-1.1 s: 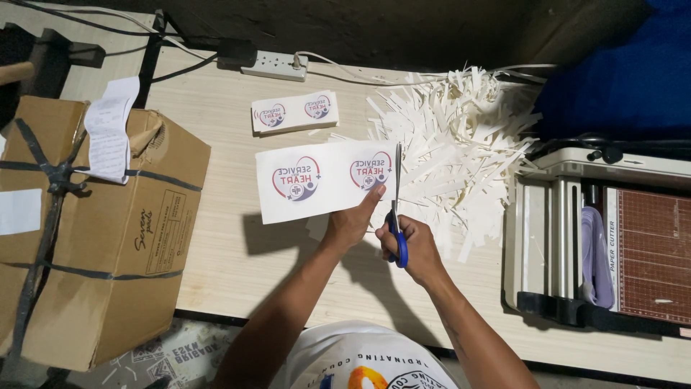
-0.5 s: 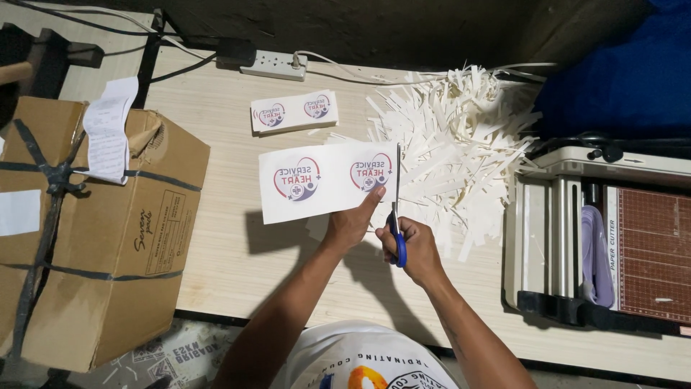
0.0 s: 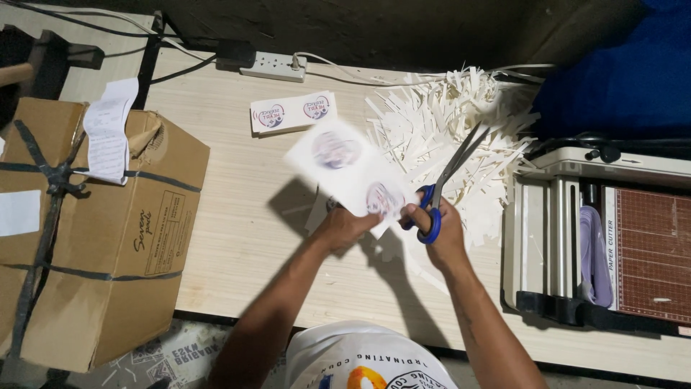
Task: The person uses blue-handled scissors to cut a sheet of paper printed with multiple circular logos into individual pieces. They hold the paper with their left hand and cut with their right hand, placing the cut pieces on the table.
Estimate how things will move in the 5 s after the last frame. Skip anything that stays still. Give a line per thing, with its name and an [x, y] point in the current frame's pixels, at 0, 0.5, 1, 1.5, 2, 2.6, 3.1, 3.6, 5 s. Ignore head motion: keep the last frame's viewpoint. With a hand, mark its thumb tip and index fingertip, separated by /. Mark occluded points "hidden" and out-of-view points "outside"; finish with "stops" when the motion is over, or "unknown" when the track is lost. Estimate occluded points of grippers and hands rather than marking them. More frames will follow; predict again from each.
blue-handled scissors: [441, 189] [421, 197] [388, 230] [389, 226] [390, 223] [394, 218] [399, 213] [402, 209] [412, 198]
paper sheet with two circular logos: [351, 173] [366, 158] [348, 124] [349, 133] [357, 136] [362, 140] [368, 151] [371, 156] [383, 166]
left hand: [381, 218]/[376, 210] [375, 194]/[367, 183] [361, 169]/[354, 158] [362, 170]/[357, 160] [366, 178]/[358, 158] [371, 185]/[363, 164] [374, 194]/[366, 175] [378, 199]/[369, 178] [386, 211]/[376, 187]
right hand: [410, 206]/[412, 201] [395, 215]/[400, 211] [372, 251]/[376, 250] [378, 248]/[377, 249] [374, 243]/[378, 249] [376, 235]/[381, 243] [377, 230]/[383, 238] [382, 225]/[387, 235] [391, 209]/[392, 221]

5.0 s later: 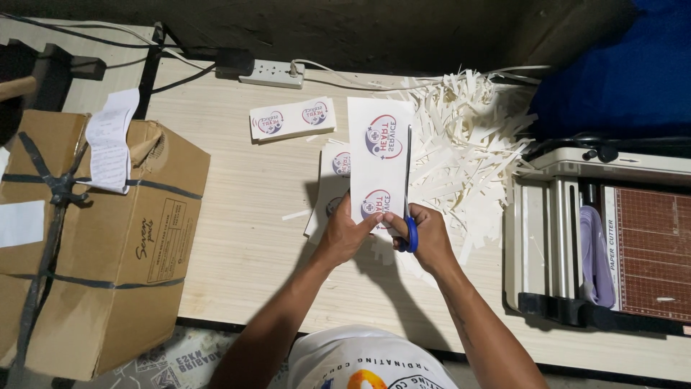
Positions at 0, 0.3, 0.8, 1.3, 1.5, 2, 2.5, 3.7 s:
blue-handled scissors: [408, 201] [415, 199] [416, 195] [471, 168] [474, 173] [434, 188] [384, 236] [390, 220]
paper sheet with two circular logos: [379, 170] [387, 178] [387, 179] [395, 217] [387, 207] [347, 198] [314, 176] [332, 184]
left hand: [382, 214]/[373, 191] [388, 222]/[379, 200] [388, 223]/[378, 203] [370, 249]/[368, 213] [349, 214]/[350, 190] [388, 215]/[388, 208] [363, 179]/[361, 180] [377, 189]/[377, 189]
right hand: [387, 212]/[389, 224] [392, 203]/[391, 205] [392, 203]/[394, 212] [440, 183]/[445, 179] [441, 193]/[447, 191] [403, 207]/[410, 212] [367, 258]/[373, 256] [372, 240]/[377, 245]

